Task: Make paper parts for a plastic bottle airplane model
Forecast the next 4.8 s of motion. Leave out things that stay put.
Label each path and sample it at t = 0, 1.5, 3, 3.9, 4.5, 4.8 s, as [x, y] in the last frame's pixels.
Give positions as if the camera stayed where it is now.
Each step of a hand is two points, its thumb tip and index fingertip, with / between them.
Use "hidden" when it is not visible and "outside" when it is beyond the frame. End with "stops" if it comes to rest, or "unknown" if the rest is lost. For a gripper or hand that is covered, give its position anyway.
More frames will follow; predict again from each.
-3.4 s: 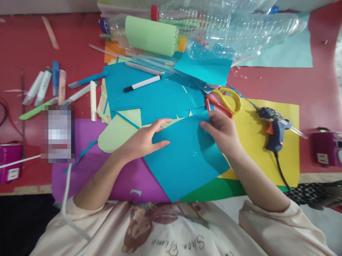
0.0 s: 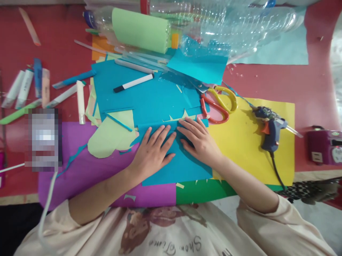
right hand: [182, 140]/[174, 130] [179, 155]/[177, 133] [177, 154]/[176, 134] [178, 154]/[175, 135] [177, 146]/[175, 136] [176, 145]/[172, 136]

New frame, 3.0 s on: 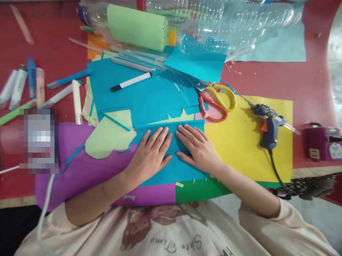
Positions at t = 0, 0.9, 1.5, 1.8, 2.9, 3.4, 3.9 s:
right hand: [176, 153]/[174, 133] [176, 153]/[174, 134] [175, 145]/[174, 136] [174, 145]/[171, 135] [175, 145]/[172, 136] [175, 144]/[170, 136] [177, 141]/[176, 139]

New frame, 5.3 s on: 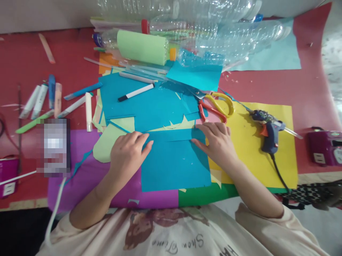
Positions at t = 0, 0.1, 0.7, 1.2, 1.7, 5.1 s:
blue paper sheet: [175, 160] [176, 160] [179, 172] [164, 122] [169, 153] [155, 106]
left hand: [151, 141]/[148, 136] [156, 142]/[152, 135] [162, 145]/[164, 141] [133, 122]/[133, 119] [160, 149]/[161, 141] [158, 131]/[153, 118]
right hand: [193, 137]/[195, 127] [193, 137]/[192, 131] [192, 140]/[185, 137] [224, 105]/[219, 99] [209, 117]/[207, 97] unknown

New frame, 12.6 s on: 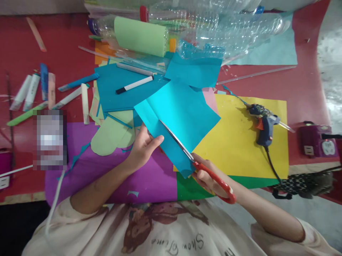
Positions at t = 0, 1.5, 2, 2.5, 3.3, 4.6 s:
blue paper sheet: [181, 121] [183, 123] [185, 125] [186, 128] [186, 128] [189, 115]
blue paper strip: [163, 139] [163, 144] [164, 149] [166, 153] [165, 155] [168, 156]
red and yellow scissors: [194, 162] hidden [191, 164] [192, 165] [189, 165] [201, 154]

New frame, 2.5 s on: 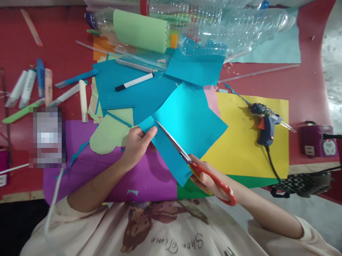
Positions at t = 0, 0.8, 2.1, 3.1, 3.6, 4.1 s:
blue paper sheet: [187, 127] [187, 127] [190, 114] stops
red and yellow scissors: [192, 164] [189, 164] [201, 153] [190, 127] stops
clear bottle with orange cap: [210, 42] [210, 42] [210, 42] [191, 40] [175, 35] [175, 35]
clear bottle with white cap: [256, 23] [256, 23] [256, 23] [256, 23] [254, 19] [250, 19]
left hand: [161, 128]/[139, 142] [152, 123]/[136, 137] [156, 126]/[148, 141] [153, 126]/[148, 141] [154, 127]/[148, 143] [156, 127]/[149, 142]
right hand: [201, 177]/[191, 176] [197, 185]/[185, 175] [193, 165]/[189, 161] [194, 57]/[197, 32] [239, 22]/[247, 5] [239, 20]/outside

